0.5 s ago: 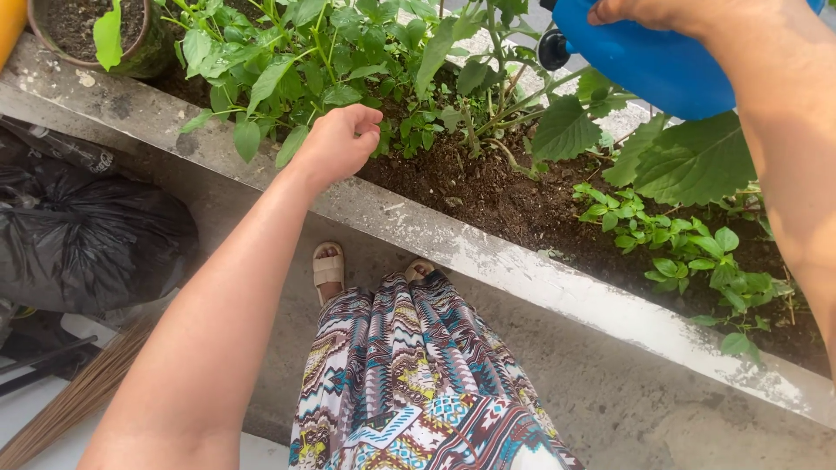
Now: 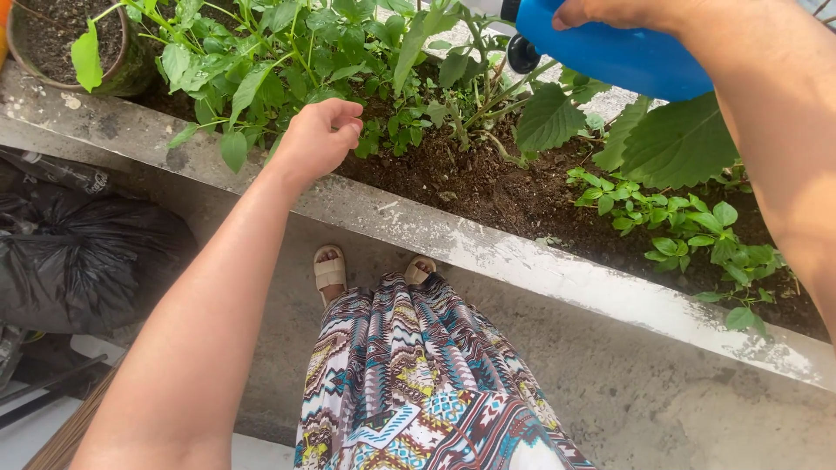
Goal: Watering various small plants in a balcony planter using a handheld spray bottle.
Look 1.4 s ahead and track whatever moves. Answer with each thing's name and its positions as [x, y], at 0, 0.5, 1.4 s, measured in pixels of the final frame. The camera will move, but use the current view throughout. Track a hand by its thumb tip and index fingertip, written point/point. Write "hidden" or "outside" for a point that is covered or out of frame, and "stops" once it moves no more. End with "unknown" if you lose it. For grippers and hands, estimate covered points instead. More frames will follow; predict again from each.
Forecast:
blue spray bottle: hidden [608, 42] [517, 36]
left hand: [355, 127]/[357, 110] [340, 131]/[343, 114] [286, 118]/[292, 98]

